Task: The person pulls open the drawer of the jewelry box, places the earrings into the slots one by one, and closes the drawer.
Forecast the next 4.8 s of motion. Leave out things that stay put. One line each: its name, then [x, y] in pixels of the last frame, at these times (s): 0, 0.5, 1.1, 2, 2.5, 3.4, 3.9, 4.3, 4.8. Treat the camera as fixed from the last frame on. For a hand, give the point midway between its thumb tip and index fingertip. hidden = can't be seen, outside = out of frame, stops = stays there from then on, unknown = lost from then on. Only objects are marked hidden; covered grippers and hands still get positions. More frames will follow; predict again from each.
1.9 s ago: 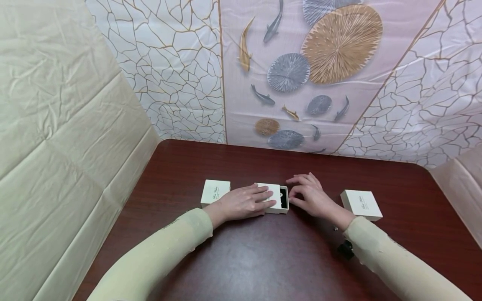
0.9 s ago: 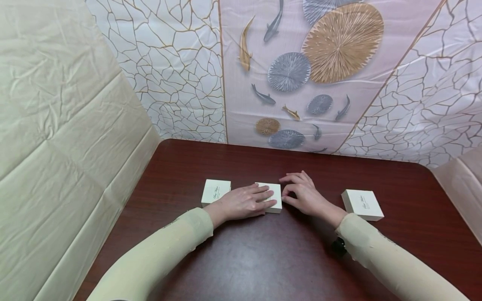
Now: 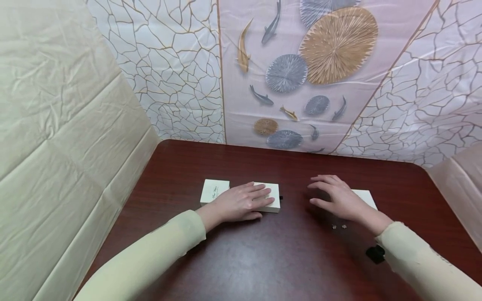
white jewelry box with sliding drawer: [363, 200] [358, 204] [360, 204] [345, 201] [329, 200] [313, 201] stops
left hand: [271, 207] [266, 214] [263, 221] unknown
right hand: [314, 193] [346, 199] [361, 206] [344, 203] [328, 201] [312, 203] [310, 203] [311, 202] [322, 202]

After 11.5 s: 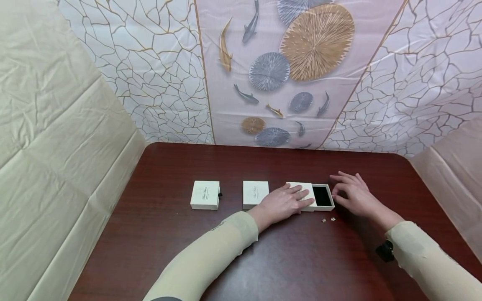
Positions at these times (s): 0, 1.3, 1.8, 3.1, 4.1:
small stud earring: [324, 220] [324, 220] [324, 220] [324, 220] [326, 198]
right hand: [338, 197] [342, 213] [337, 220] [329, 222] [331, 200]

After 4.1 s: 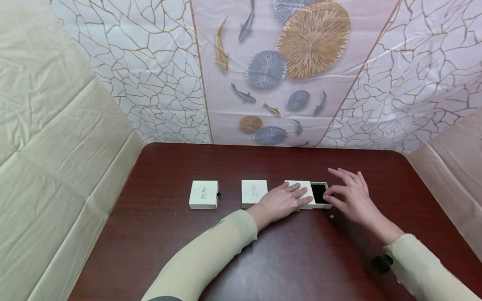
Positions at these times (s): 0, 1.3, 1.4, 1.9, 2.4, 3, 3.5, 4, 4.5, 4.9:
right hand: [329, 198] [323, 191] [323, 191] [322, 190] [322, 188] [323, 188] [325, 187] [331, 190] [337, 199] [339, 205]

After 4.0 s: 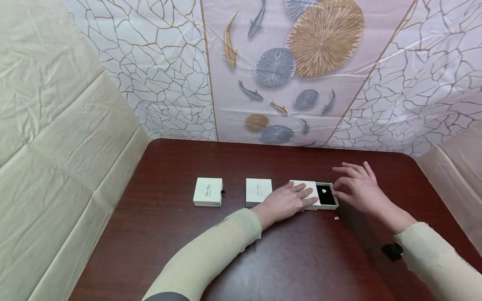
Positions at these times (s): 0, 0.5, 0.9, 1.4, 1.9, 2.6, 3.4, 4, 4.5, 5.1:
right hand: [338, 192] [343, 200] [345, 207] [345, 213] [341, 217] [338, 217] [343, 217] [344, 220] [345, 220] [349, 213]

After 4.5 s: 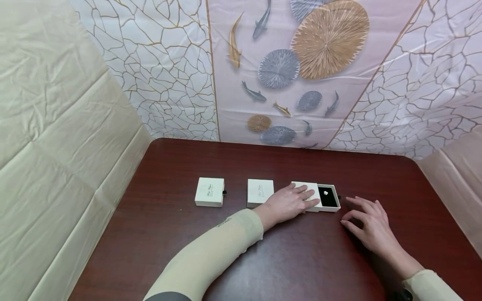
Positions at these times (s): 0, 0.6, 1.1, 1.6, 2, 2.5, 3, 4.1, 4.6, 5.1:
small stud earring: [342, 220] [345, 215] [342, 201] [332, 198] [330, 200] stops
right hand: [346, 222] [351, 215] [348, 202] [337, 198] stops

